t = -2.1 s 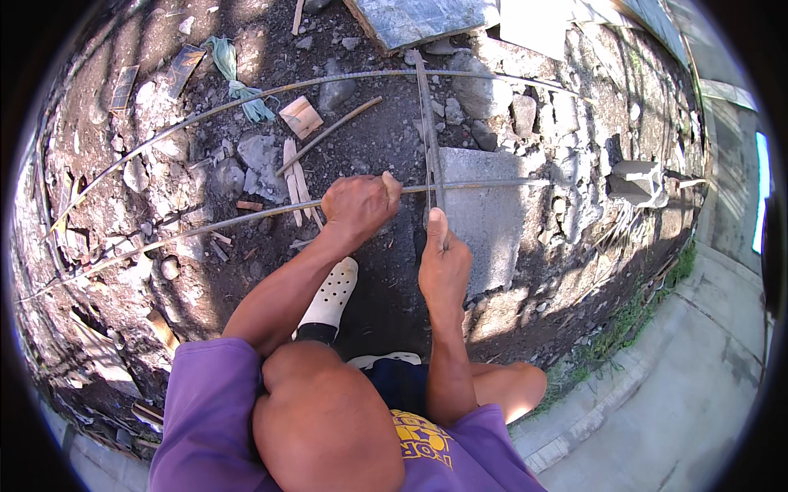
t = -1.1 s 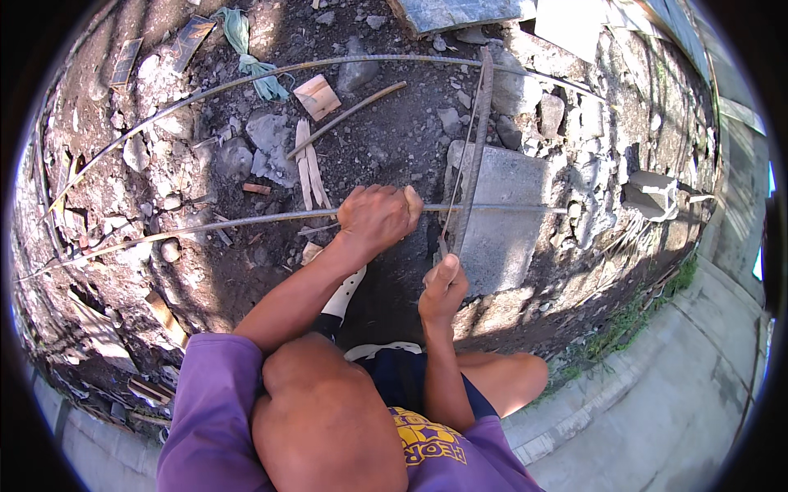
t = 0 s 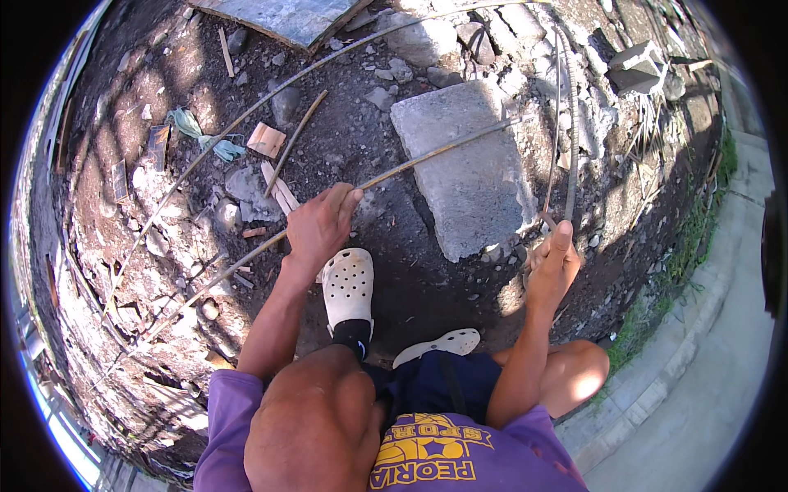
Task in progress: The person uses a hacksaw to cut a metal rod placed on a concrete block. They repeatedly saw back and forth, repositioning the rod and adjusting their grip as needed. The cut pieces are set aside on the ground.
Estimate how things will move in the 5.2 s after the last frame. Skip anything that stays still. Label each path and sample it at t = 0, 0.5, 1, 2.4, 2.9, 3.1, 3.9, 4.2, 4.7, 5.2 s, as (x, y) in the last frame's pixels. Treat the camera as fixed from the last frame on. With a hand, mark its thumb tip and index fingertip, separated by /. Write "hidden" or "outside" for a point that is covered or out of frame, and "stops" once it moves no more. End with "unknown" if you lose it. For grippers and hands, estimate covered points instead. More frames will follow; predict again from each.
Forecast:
hacksaw with rebar frame: (564, 135) (582, 151) (571, 153) stops
long steel rebar rod: (295, 228) (294, 239) (272, 281) (231, 313) (180, 287) (178, 260) (185, 231) (182, 236) (179, 243) (181, 243)
left hand: (358, 194)/(349, 195) (361, 201)/(352, 218) (331, 263)/(318, 269) (279, 297)/(259, 297) (213, 260)/(200, 273) (210, 229)/(201, 238) (209, 210)/(199, 228) (205, 215)/(198, 233) stops
right hand: (567, 227)/(541, 253) (571, 204)/(566, 226) (478, 203)/(504, 183) (449, 224)/(484, 198) (409, 149)/(448, 128) (385, 116)/(427, 103) (376, 129)/(421, 131) (374, 117)/(417, 117) (380, 127)/(426, 127) (382, 153)/(417, 161)

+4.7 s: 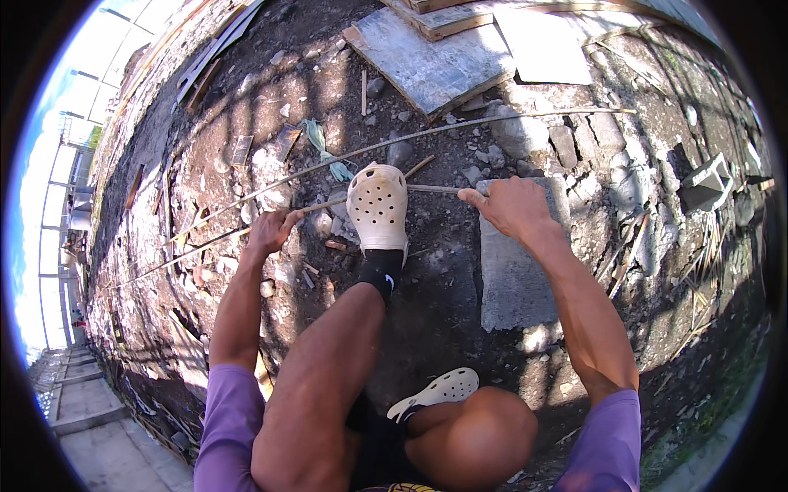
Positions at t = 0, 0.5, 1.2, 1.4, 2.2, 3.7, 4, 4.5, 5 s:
long steel rebar rod: (273, 219) (275, 221) (267, 221) (269, 219) (249, 242) (439, 260) (419, 264) stops
short rebar piece: (412, 171) (412, 171) (412, 171) (412, 171) (412, 171) (412, 171) (412, 171) (400, 180) (541, 233)
short rebar offcut: hidden hidden (446, 223) (444, 232) (622, 157) hidden hidden hidden hidden
left hand: (300, 212)/(290, 220) (300, 209)/(288, 221) (301, 214)/(289, 222) (303, 214)/(288, 226) (336, 214)/(319, 226) (472, 261)/(455, 247) (404, 212)/(398, 195) (387, 197)/(387, 184) (522, 249)/(522, 231)
right hand: (463, 195)/(501, 208) (458, 215)/(485, 234) (465, 233)/(490, 258) (456, 243)/(476, 271) (629, 185)/(637, 209) (579, 326)/(579, 321) (577, 343)/(580, 338) (548, 357)/(565, 361) (540, 354)/(561, 357)

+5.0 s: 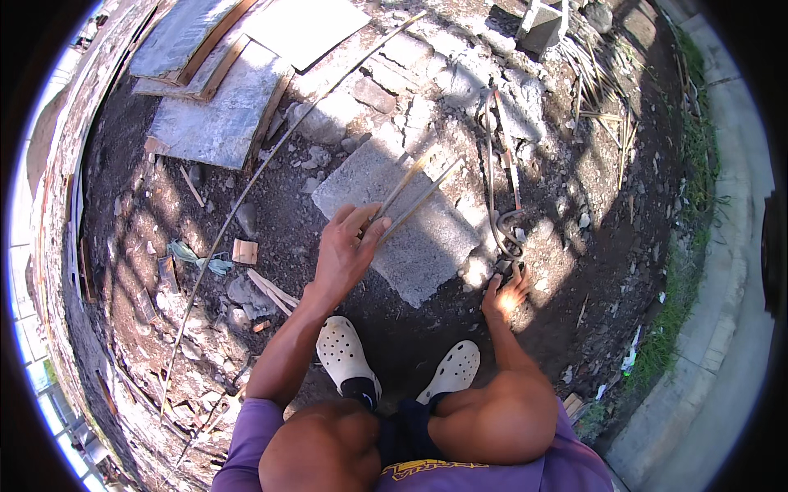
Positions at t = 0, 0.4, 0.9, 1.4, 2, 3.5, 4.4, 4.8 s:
hacksaw with rebar frame: (501, 178) (501, 178) (501, 178) (501, 178) (510, 178) (623, 374) (481, 375) (426, 386)
long steel rebar rod: (323, 293) (323, 293) (323, 293) (324, 310) (326, 270) (351, 265) (349, 255) (339, 279)
short rebar piece: (392, 197) (421, 195) (417, 192) (413, 195) (415, 188) (411, 193) (408, 189) (407, 199)
left hand: (386, 224)/(376, 208) (405, 223)/(398, 203) (402, 218)/(397, 198) (402, 216)/(395, 203) (403, 217)/(398, 201) (401, 213)/(396, 190) (396, 212)/(392, 189) (403, 210)/(401, 190)
right hand: (497, 275)/(517, 263) (492, 277)/(514, 264) (491, 276)/(512, 263) (493, 253)/(505, 239) (497, 248)/(511, 231) (566, 425)/(559, 430) (475, 444)/(486, 443) (442, 423)/(452, 419)

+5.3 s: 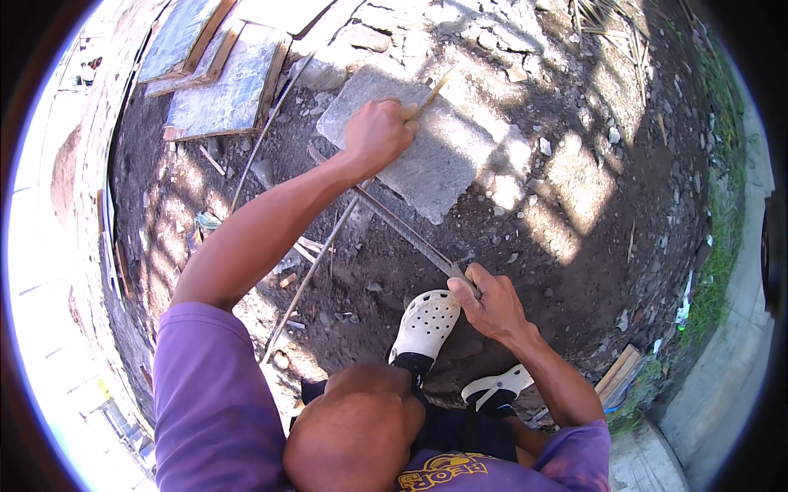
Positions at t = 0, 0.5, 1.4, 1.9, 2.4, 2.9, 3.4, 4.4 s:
hacksaw with rebar frame: (396, 221) (395, 212) (397, 209) (403, 213) (409, 219) (387, 205) (432, 157) (368, 181)
long steel rebar rod: (343, 218) (344, 216) (343, 219) (341, 220) (341, 225) (332, 239) (332, 239) (310, 271)
short rebar piece: (416, 112) (413, 112) (410, 117) (415, 117) (417, 116) (355, 138) (301, 163) (290, 180)
left hand: (413, 123)/(411, 117) (413, 125)/(409, 115) (413, 129)/(405, 113) (411, 130)/(410, 116) (413, 129)/(409, 114) (270, 47)/(257, 31) (310, 171)/(301, 160) (366, 191)/(370, 210)
right hand: (449, 286)/(471, 290) (448, 274)/(470, 280) (444, 275)/(468, 280) (452, 278)/(479, 284) (453, 282)/(482, 288) (459, 283)/(479, 295) (509, 266)/(500, 291) (437, 236)/(455, 264)

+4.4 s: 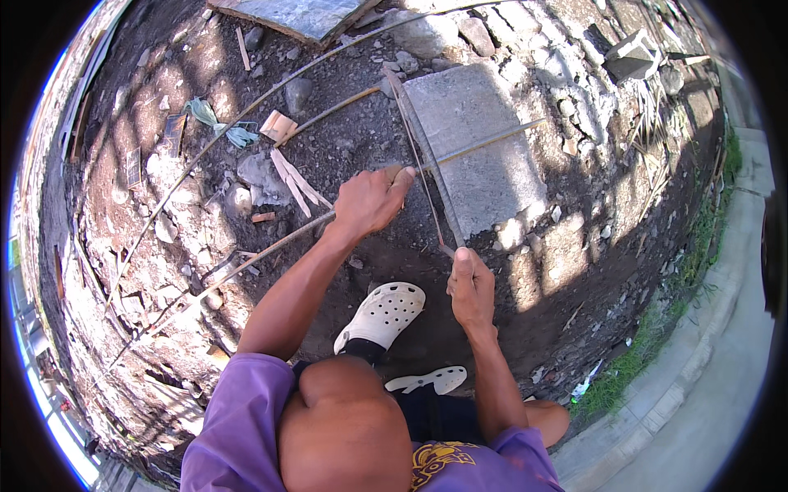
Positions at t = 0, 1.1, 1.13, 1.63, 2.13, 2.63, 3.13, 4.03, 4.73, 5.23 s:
hacksaw with rebar frame: (425, 166) (411, 176) (411, 175) (421, 175) (425, 160) (416, 147) (423, 148) (439, 190) (411, 142) (419, 152)
long steel rebar rod: (314, 224) (326, 217) (325, 216) (316, 222) (295, 235) (298, 233) (301, 230) stops
left hand: (411, 172)/(396, 190) (400, 173)/(387, 185) (399, 172)/(386, 186) (409, 172)/(394, 185) (416, 172)/(408, 180) (415, 169)/(408, 176) (415, 171)/(407, 181) (417, 171)/(409, 178) (419, 170)/(410, 173) (397, 164)/(389, 193)
right hand: (463, 250)/(458, 279) (440, 257)/(448, 278) (440, 257)/(447, 278) (458, 266)/(458, 286) (465, 251)/(464, 270) (455, 223)/(461, 251) (460, 227)/(458, 259) (466, 270)/(469, 297) (448, 224)/(456, 251) (457, 235)/(459, 263)

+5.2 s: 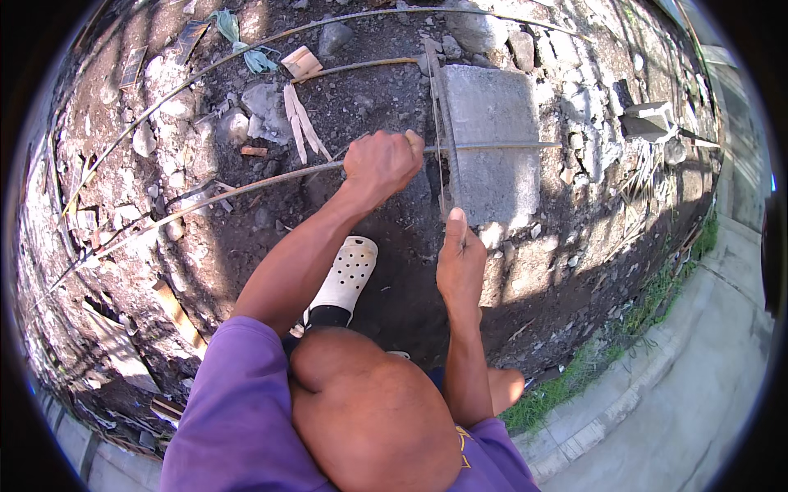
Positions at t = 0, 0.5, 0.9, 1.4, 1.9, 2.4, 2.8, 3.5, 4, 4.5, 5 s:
hacksaw with rebar frame: (442, 133) (441, 117) (441, 140) (443, 145) (445, 153) (446, 154) (454, 235) (433, 97) (438, 119) (444, 151) (445, 151)
right hand: (456, 222)/(445, 249) (454, 202)/(447, 228) (458, 229)/(450, 259) (458, 230)/(454, 260) (461, 243)/(451, 271) (460, 240)/(451, 268) (459, 304)/(451, 329) (449, 191)/(446, 222) (455, 211)/(451, 245) (452, 247)/(447, 269) (458, 237)/(448, 264)

